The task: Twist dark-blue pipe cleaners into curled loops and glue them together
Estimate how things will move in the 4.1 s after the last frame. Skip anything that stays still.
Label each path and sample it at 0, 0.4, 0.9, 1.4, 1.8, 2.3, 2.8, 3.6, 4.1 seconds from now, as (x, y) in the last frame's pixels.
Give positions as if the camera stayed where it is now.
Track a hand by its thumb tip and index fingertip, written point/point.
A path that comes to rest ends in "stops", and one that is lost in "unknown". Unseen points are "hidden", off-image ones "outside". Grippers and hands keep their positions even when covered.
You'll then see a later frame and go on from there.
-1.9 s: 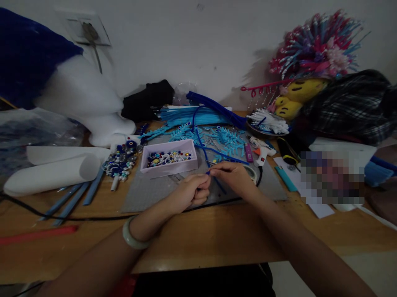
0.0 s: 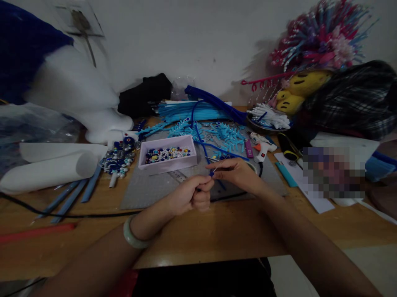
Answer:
dark-blue pipe cleaner: (212, 173) (217, 157) (222, 191) (214, 178) (211, 175) (212, 171) (211, 170) (208, 170) (219, 166)
left hand: (211, 179)/(199, 190) (210, 178)/(200, 190) (211, 178)/(200, 188) (206, 172)/(199, 182) (207, 174)/(198, 185) (212, 178)/(202, 190) (212, 179)/(202, 190) (211, 177)/(202, 189) (215, 180)/(205, 189)
right hand: (211, 176)/(208, 175) (216, 165)/(209, 155) (212, 171)/(211, 168) (211, 172)/(209, 170) (210, 174)/(209, 178) (213, 166)/(206, 159) (212, 167)/(208, 164) (209, 169)/(209, 161) (215, 162)/(210, 160)

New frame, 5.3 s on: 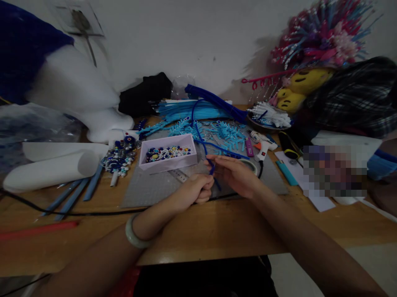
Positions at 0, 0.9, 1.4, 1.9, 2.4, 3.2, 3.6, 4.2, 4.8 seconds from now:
dark-blue pipe cleaner: (212, 169) (217, 167) (221, 168) (220, 167) (209, 160) (210, 170) (215, 175) (215, 167) (216, 173)
left hand: (214, 179)/(203, 188) (215, 180)/(206, 189) (216, 182)/(205, 191) (213, 180)/(203, 189) (207, 171)/(199, 180) (209, 177)/(202, 190) (213, 185)/(201, 196) (214, 180)/(204, 191) (213, 181)/(203, 191)
right hand: (215, 160)/(209, 157) (217, 159)/(216, 163) (220, 177)/(215, 170) (218, 154)/(221, 170) (238, 144)/(232, 158) (213, 172)/(214, 174) (214, 166)/(207, 166) (217, 162)/(212, 155) (218, 177)/(210, 169)

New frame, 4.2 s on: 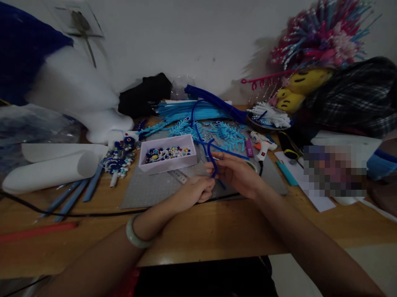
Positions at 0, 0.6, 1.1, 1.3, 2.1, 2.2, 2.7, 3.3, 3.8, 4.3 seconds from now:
dark-blue pipe cleaner: (215, 167) (216, 173) (215, 175) (216, 172) (216, 166) (214, 165) (218, 174) (213, 173) (216, 169) (220, 175)
right hand: (217, 162)/(212, 156) (218, 178)/(210, 170) (217, 169)/(207, 163) (219, 164)/(210, 158) (217, 175)/(215, 162) (216, 172)/(215, 163) (216, 174)/(216, 168) (215, 169)/(209, 167) (218, 161)/(211, 154) (225, 176)/(214, 160)

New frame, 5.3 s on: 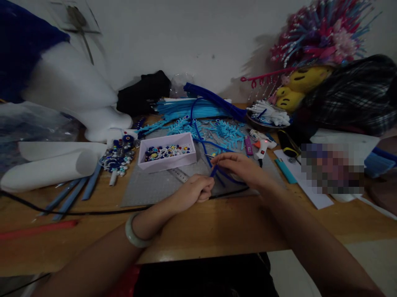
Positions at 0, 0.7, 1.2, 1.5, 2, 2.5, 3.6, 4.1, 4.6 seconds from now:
right hand: (216, 164)/(210, 164) (216, 164)/(212, 165) (214, 164)/(209, 157) (218, 155)/(213, 155) (223, 168)/(217, 161) (220, 167)/(219, 163) (211, 163)/(213, 159) (214, 158)/(211, 160) (215, 158)/(216, 163)

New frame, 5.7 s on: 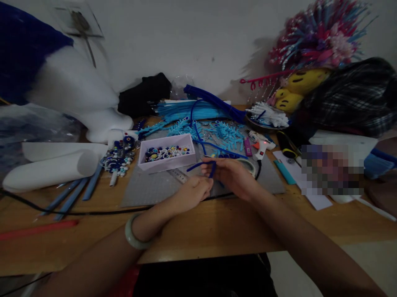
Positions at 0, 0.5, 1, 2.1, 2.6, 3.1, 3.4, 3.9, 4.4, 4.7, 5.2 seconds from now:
dark-blue pipe cleaner: (213, 168) (211, 175) (211, 168) (203, 165) (207, 168) (206, 166) (207, 165) (210, 170) (213, 171) (207, 163) (204, 164)
left hand: (212, 181)/(203, 193) (212, 181)/(205, 193) (210, 177)/(202, 189) (205, 169)/(205, 175) (208, 167)/(201, 180) (207, 168)/(201, 180) (208, 168)/(201, 180) (209, 170)/(201, 181) (211, 174)/(200, 184) (204, 166)/(194, 178) (204, 165)/(199, 178)
right hand: (214, 162)/(205, 161) (211, 167)/(213, 170) (215, 158)/(213, 168) (208, 165)/(204, 165) (210, 165)/(210, 165) (208, 167)/(204, 163) (211, 164)/(209, 157) (213, 174)/(207, 166) (213, 173)/(206, 163) (213, 161)/(212, 168) (210, 159)/(211, 169)

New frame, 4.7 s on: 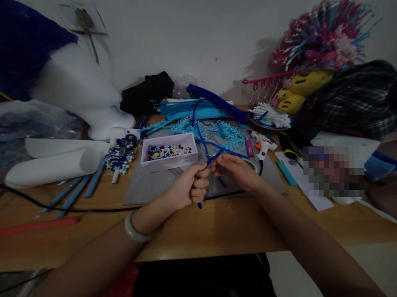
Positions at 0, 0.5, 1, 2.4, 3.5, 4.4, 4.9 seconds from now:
dark-blue pipe cleaner: (209, 163) (207, 164) (217, 173) (210, 166) (213, 169) stops
left hand: (207, 165)/(196, 177) (206, 165)/(201, 177) (217, 174)/(210, 187) (209, 168)/(199, 181) (212, 171)/(203, 183) stops
right hand: (216, 160)/(214, 168) (213, 159)/(213, 169) (211, 164)/(210, 162) (214, 165)/(210, 160) (220, 170)/(221, 160) (218, 165)/(212, 157) (215, 171)/(214, 165)

